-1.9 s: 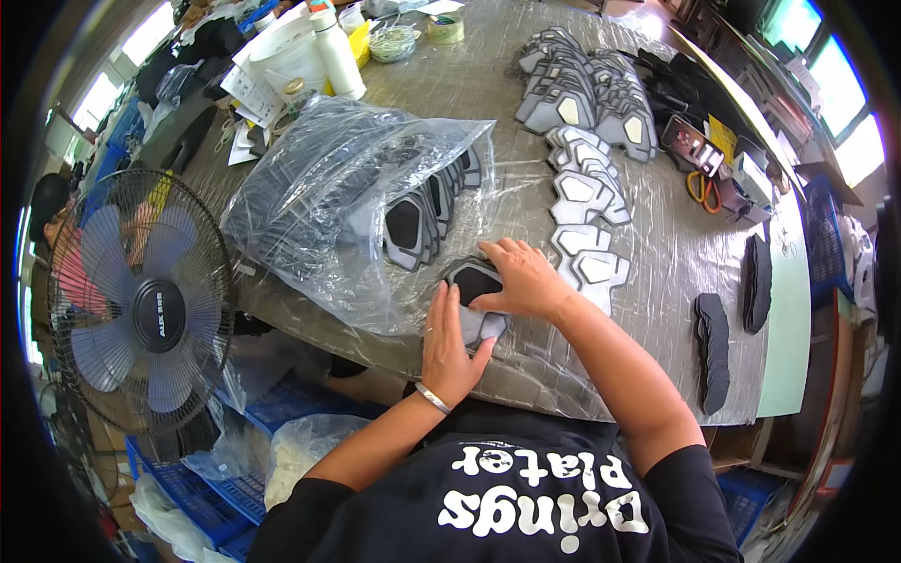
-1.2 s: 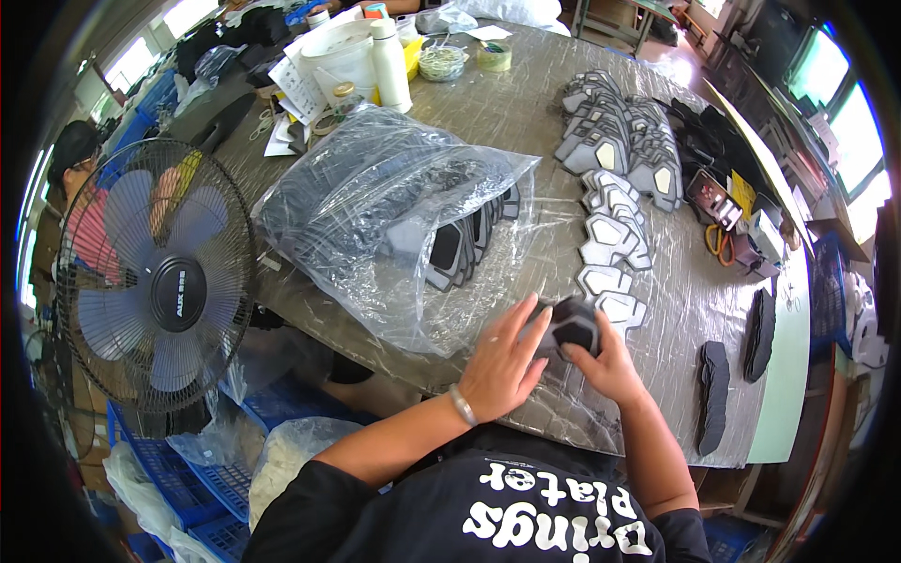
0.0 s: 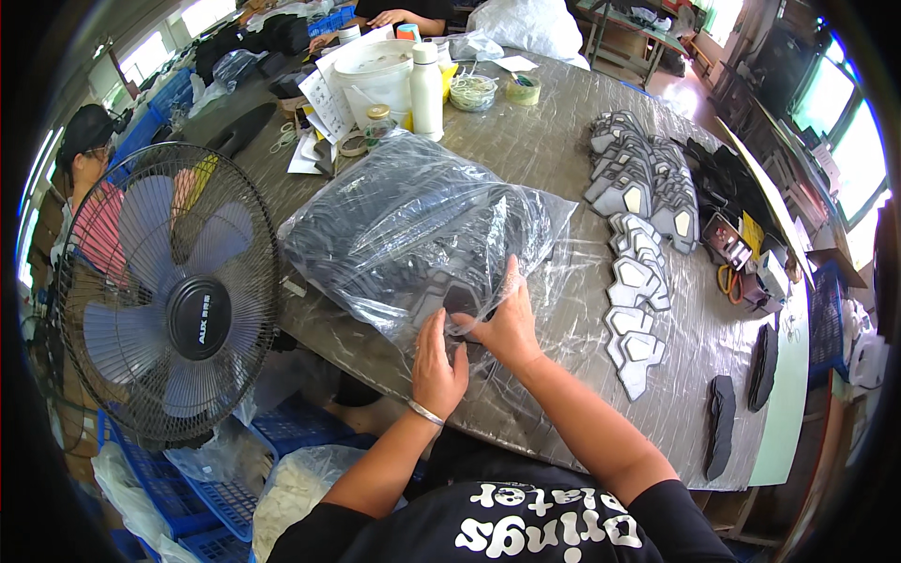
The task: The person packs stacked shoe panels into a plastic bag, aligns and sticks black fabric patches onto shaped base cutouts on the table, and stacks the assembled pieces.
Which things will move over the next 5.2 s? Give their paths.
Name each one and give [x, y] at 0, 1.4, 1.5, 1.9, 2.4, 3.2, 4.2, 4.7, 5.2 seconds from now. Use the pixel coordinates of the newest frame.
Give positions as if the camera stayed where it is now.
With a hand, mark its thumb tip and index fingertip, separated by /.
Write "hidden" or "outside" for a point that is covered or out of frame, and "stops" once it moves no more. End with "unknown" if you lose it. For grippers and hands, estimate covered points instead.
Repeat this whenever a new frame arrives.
stack of gray and black shoe panels: [462, 304] [433, 263] [436, 261] [478, 251] [452, 186] [427, 165] hidden hidden hidden
clear plastic bag of shoe panels: [425, 236] [417, 238] [419, 240] [422, 235] [418, 215] [404, 215] [429, 210] [436, 221] [433, 224]
left hand: [464, 346]/[439, 309] [487, 335]/[488, 326] [489, 336]/[489, 323] [505, 298]/[512, 272] [466, 292]/[477, 268] [512, 324]/[518, 295] [497, 310]/[509, 292] [462, 272]/[474, 262] [498, 328]/[507, 316]
right hand: [454, 323]/[513, 255] [434, 311]/[437, 251] [447, 307]/[456, 256] [490, 277]/[519, 216] [435, 205]/[454, 145] [406, 164]/[474, 147] [411, 172]/[461, 165] [485, 243]/[535, 201] [464, 267]/[510, 212]

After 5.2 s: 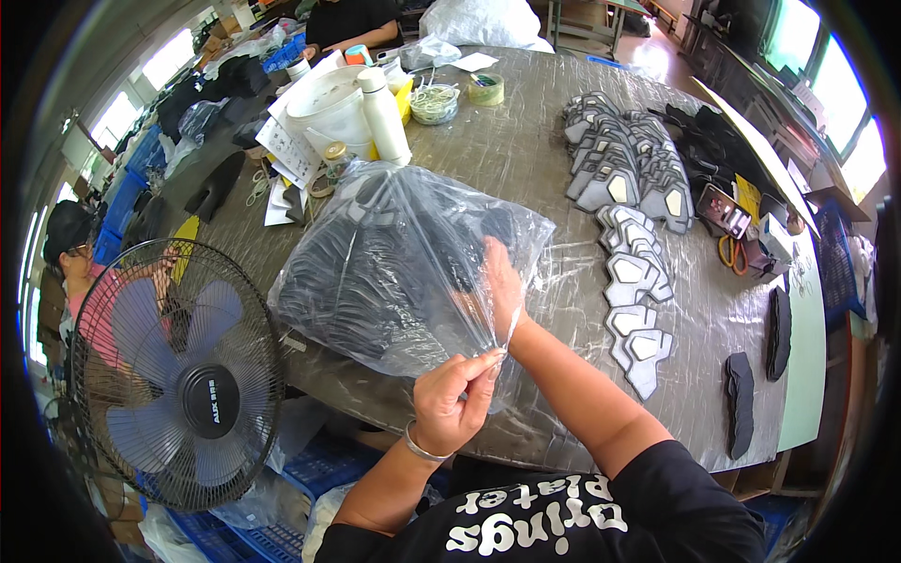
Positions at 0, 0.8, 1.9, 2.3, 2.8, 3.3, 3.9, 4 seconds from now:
left hand: [489, 366]/[496, 355] [508, 333]/[511, 314] [526, 379]/[531, 355] [516, 365]/[519, 342] [523, 357]/[528, 338] [527, 355]/[527, 338] [523, 345]/[525, 321] [520, 349]/[521, 322]
right hand: [454, 293]/[490, 230] [418, 298]/[443, 240] [357, 272]/[391, 220] [469, 248]/[480, 208] [479, 255]/[481, 222] [511, 267]/[513, 250] [364, 237]/[389, 189] [371, 243]/[399, 193]

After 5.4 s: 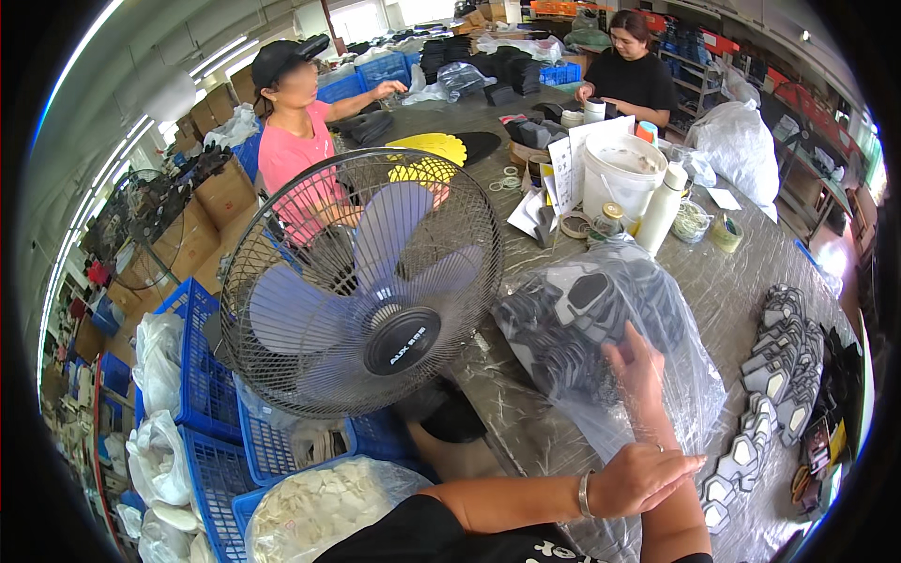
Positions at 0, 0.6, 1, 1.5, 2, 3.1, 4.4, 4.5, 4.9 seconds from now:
clear plastic bag of shoe panels: [608, 345] [638, 354] [660, 383] [669, 401] stops
gray base cutout with white center: [715, 515] [715, 515] [715, 515] [685, 519] [671, 522] [664, 519] [664, 534] stops
black fabric patch: hidden hidden hidden hidden hidden outside [687, 548] [683, 541] [676, 529]
left hand: [684, 475]/[703, 455] [661, 457]/[674, 448] [631, 474]/[650, 455] [688, 499]/[708, 474] [675, 507]/[699, 481] outside [643, 545]/[666, 527] [636, 544]/[657, 529] [633, 547]/[653, 531]
right hand: [606, 349]/[628, 320] [585, 327]/[589, 323] [672, 513]/[680, 505] [703, 520]/[717, 504] [687, 523]/[694, 514] outside [680, 557]/outside [678, 551]/[668, 560] [673, 540]/[663, 549]

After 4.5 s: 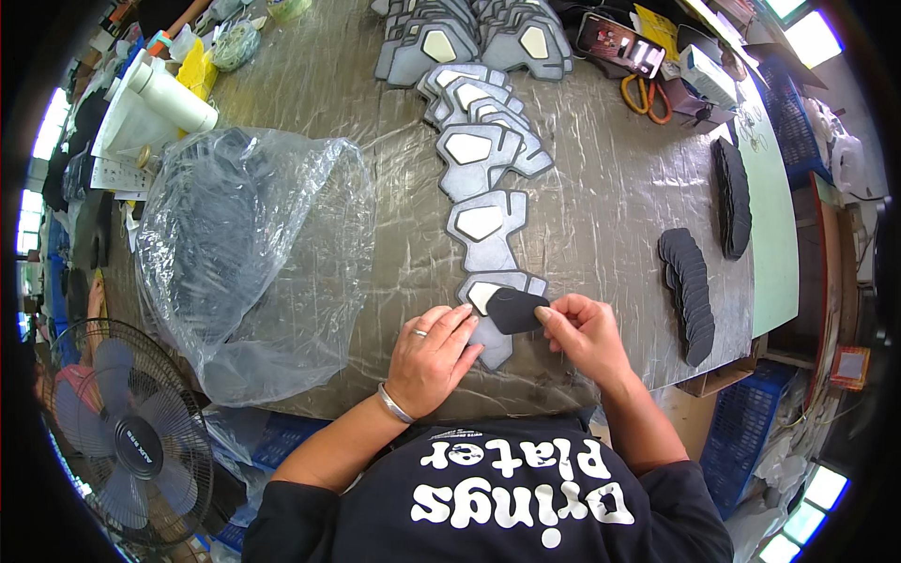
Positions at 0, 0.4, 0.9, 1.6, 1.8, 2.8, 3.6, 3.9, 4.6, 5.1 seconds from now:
gray base cutout with white center: [494, 312] [498, 317] [498, 316] [497, 314] [498, 314] [463, 341] [398, 325] stops
gray base cutout with white center: [486, 228] [486, 228] [486, 228] [486, 228] [486, 228] [486, 228] [527, 328] [521, 325] [525, 317] [528, 321]
black fabric patch: [517, 310] [494, 302] [494, 301] [493, 298] [490, 295] [454, 328] [385, 318] stops
black fabric patch: hidden hidden hidden hidden hidden hidden hidden hidden [698, 345] [669, 319]
left hand: [475, 349]/[473, 319] [477, 353]/[470, 326] [478, 351]/[479, 317] [478, 339]/[486, 300] [477, 344]/[484, 301] [455, 327]/[446, 284] [526, 319]/[530, 271] [510, 362]/[516, 307] [547, 367]/[568, 322] [562, 371]/[566, 334]
right hand: [540, 311]/[544, 324] [518, 304]/[525, 317] [516, 303]/[524, 317] [509, 315]/[518, 302] [484, 356]/[486, 298] [492, 323]/[495, 278] [669, 276]/[685, 264] [687, 345]/[711, 325] [713, 348]/[707, 346] [670, 344]/[678, 347]

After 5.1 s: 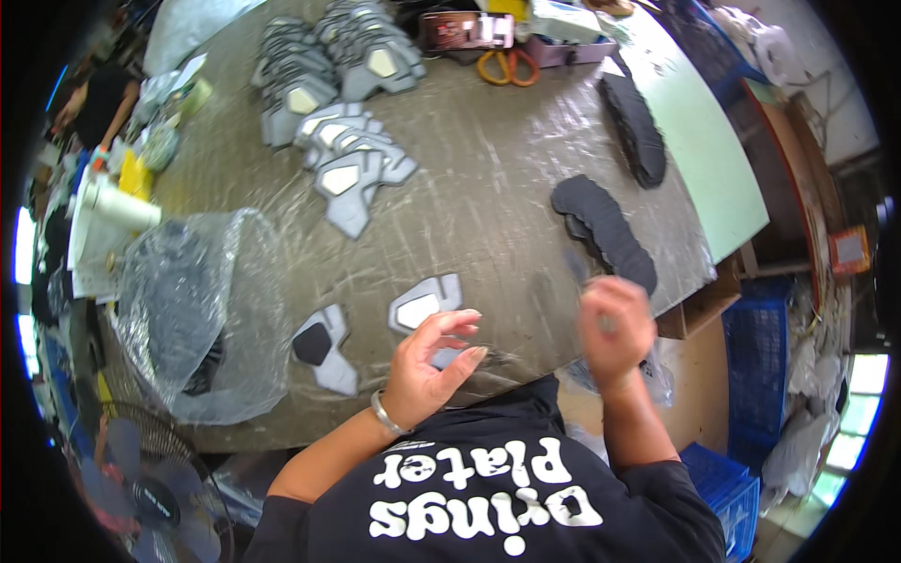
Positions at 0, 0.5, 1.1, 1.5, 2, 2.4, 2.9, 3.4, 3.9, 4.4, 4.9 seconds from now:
gray base cutout with white center: [428, 312] [428, 312] [428, 323] [427, 324] [434, 322] [435, 324] [434, 323] [430, 315] [411, 337] [330, 355] [330, 355]
black fabric patch: [579, 270] [431, 339] [419, 315] [416, 317] [421, 313] [423, 313] [421, 312] [416, 309] [404, 324] hidden hidden
overlapping pile of gray base cutouts: [353, 155] [353, 155] [353, 155] [353, 155] [353, 155] [353, 155] [353, 155] [353, 155] [353, 155] [355, 156] [383, 173]
gray base cutout with white center: [346, 189] [346, 189] [346, 189] [346, 189] [346, 189] [346, 189] [346, 189] [346, 189] [346, 189] [358, 187] [394, 210]
left hand: [477, 354]/[471, 318] [410, 345]/[411, 347] [424, 364]/[415, 343] [423, 360]/[416, 336] [423, 358]/[421, 327] [422, 360]/[422, 326] [423, 367]/[418, 328] [426, 365]/[416, 327] [334, 373]/[311, 347] [316, 228]/[281, 201] [356, 155]/[332, 140]
right hand: [592, 295]/[598, 295] [466, 339]/[475, 321] [453, 315]/[469, 322] [450, 315]/[466, 321] [450, 307]/[463, 315] [454, 325]/[458, 311] [461, 369]/[440, 327] [452, 361]/[431, 335] [425, 323]/[420, 285] [351, 219]/[374, 153] [379, 224]/[369, 159]

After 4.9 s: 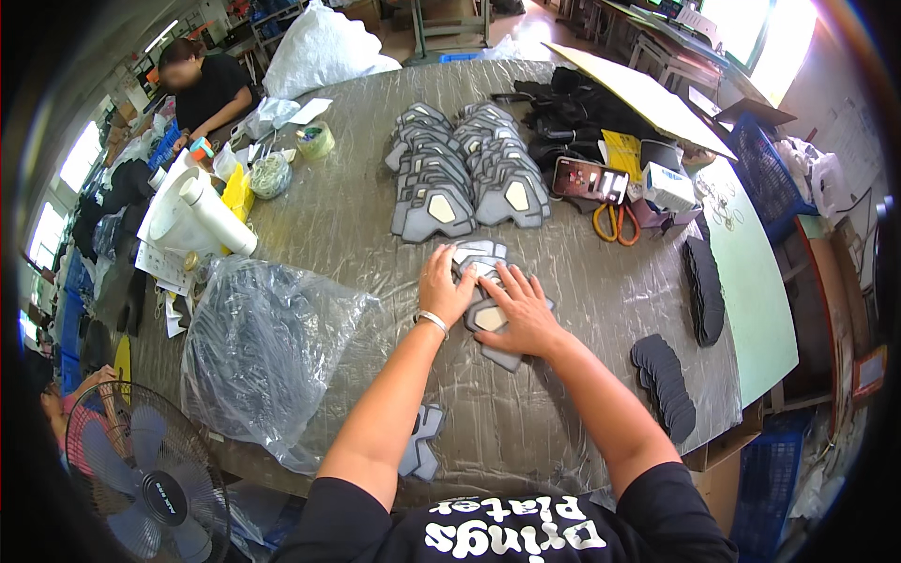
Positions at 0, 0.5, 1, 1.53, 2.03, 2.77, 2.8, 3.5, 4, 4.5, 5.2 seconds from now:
overlapping pile of gray base cutouts: [493, 293] [513, 337] [523, 353] stops
gray base cutout with white center: [500, 331] [533, 415] [538, 430] [541, 437] [544, 434] [544, 434] [544, 434] [544, 434] [544, 434] [545, 444] [547, 453]
black fabric patch: hidden hidden hidden hidden [676, 422] [670, 424] [671, 424] [676, 417] [676, 473] [560, 459] [543, 443]
left hand: [471, 267]/[450, 245] [508, 329]/[492, 284] [503, 307]/[485, 266] [528, 447]/[531, 401] [588, 479]/[614, 444] [641, 434]/[661, 413] [641, 434]/[661, 413] [649, 427]/[657, 418] [643, 428]/[667, 413] [516, 484]/[526, 466] [522, 480]/[529, 461]
right hand: [480, 337]/[484, 277] [517, 428]/[523, 378] [528, 456]/[535, 415] [532, 464]/[549, 428] [662, 439]/[671, 431] [659, 430]/[670, 422] [662, 429]/[673, 419] [687, 414]/[689, 407] [687, 478]/[693, 477] [574, 453]/[584, 416] [557, 438]/[568, 389]

